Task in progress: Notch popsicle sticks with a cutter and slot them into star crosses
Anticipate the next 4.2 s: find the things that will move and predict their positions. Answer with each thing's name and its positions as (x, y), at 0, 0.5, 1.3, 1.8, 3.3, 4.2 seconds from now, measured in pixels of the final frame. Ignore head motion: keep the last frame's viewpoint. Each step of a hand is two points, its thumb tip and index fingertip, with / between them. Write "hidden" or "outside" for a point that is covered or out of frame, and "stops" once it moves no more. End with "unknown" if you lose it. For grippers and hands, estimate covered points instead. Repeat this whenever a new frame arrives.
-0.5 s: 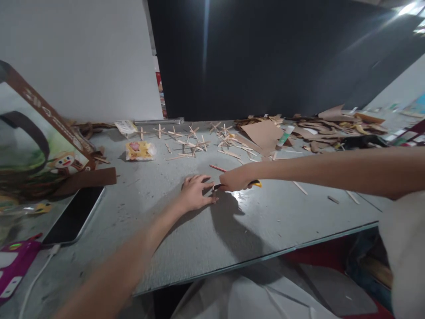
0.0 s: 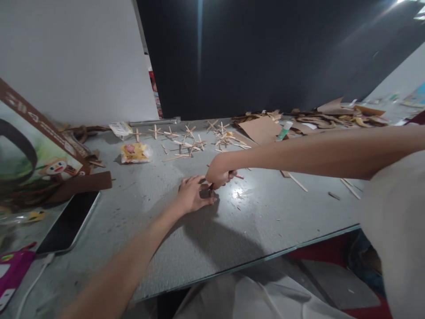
yellow and black utility knife: (228, 183) (219, 180) (233, 181) (227, 179) (230, 201) (235, 205)
wooden popsicle stick: (210, 191) (210, 189) (206, 190) (208, 191) (208, 176) (211, 176)
left hand: (216, 201)/(212, 185) (216, 201)/(211, 186) (208, 182)/(205, 173) (202, 193)/(203, 197) (209, 182)/(210, 181) (208, 187)/(212, 185)

